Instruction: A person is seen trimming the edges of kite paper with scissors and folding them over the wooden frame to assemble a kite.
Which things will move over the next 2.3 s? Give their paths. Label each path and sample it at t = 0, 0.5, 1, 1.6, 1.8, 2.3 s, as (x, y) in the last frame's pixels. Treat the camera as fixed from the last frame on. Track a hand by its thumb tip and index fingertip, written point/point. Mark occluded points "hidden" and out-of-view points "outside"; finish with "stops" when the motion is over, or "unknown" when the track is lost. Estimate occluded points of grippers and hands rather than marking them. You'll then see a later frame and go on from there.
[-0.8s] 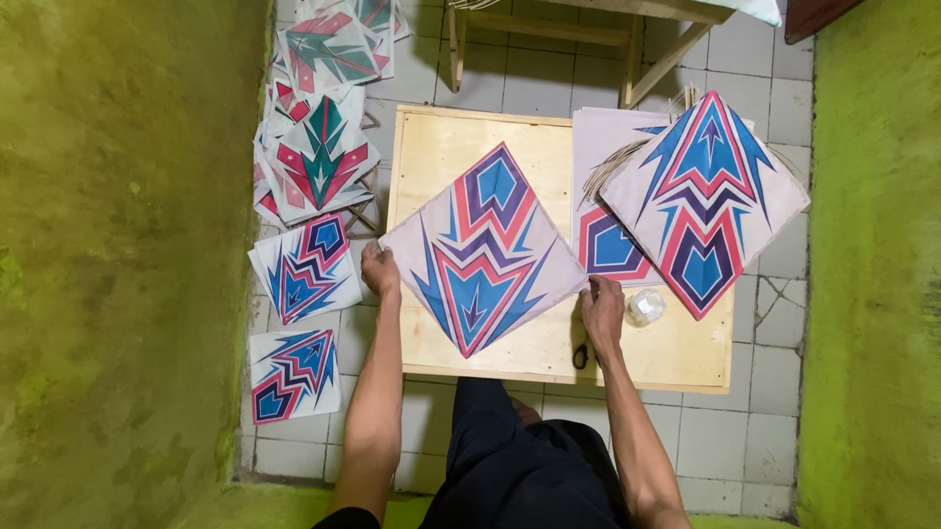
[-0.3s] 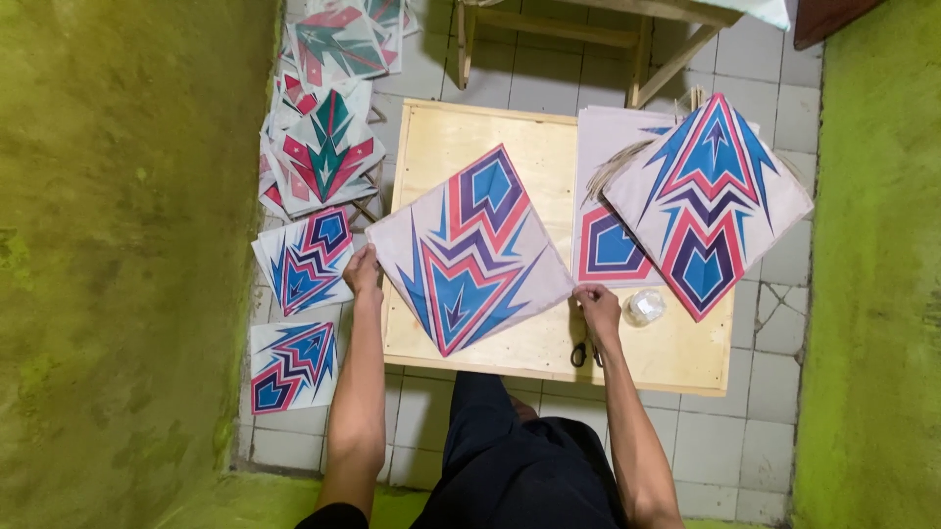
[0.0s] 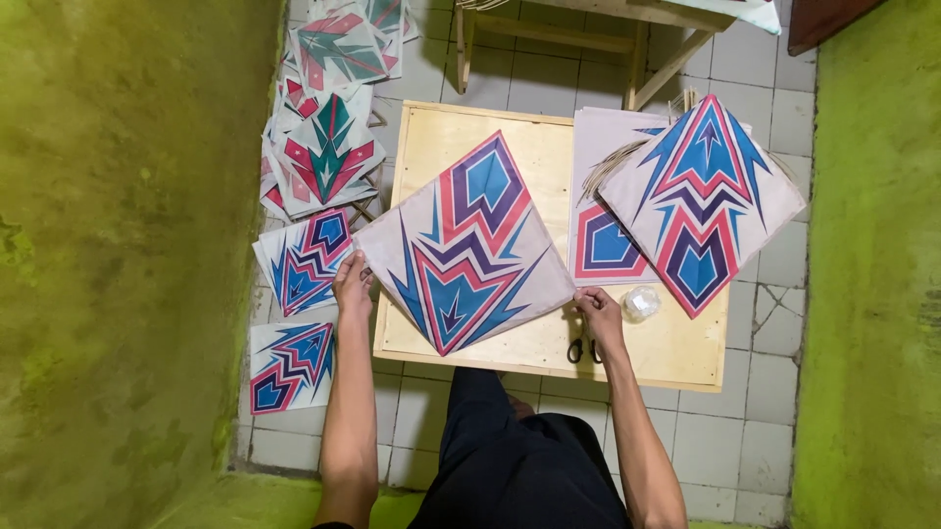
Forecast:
paper kite with blue, pink and purple pattern: (468, 251) (473, 252) (491, 257) (488, 257) (481, 263) (479, 274)
left hand: (361, 253)/(361, 251) (431, 177)/(414, 146) (527, 163)/(524, 146) (528, 147)/(529, 142) (520, 153)/(521, 150) (512, 180)/(519, 170)
right hand: (576, 298)/(576, 293) (584, 304)/(584, 301) (588, 310)/(590, 305) (587, 327)/(595, 322) (583, 333)/(591, 327) (588, 342)/(595, 335)

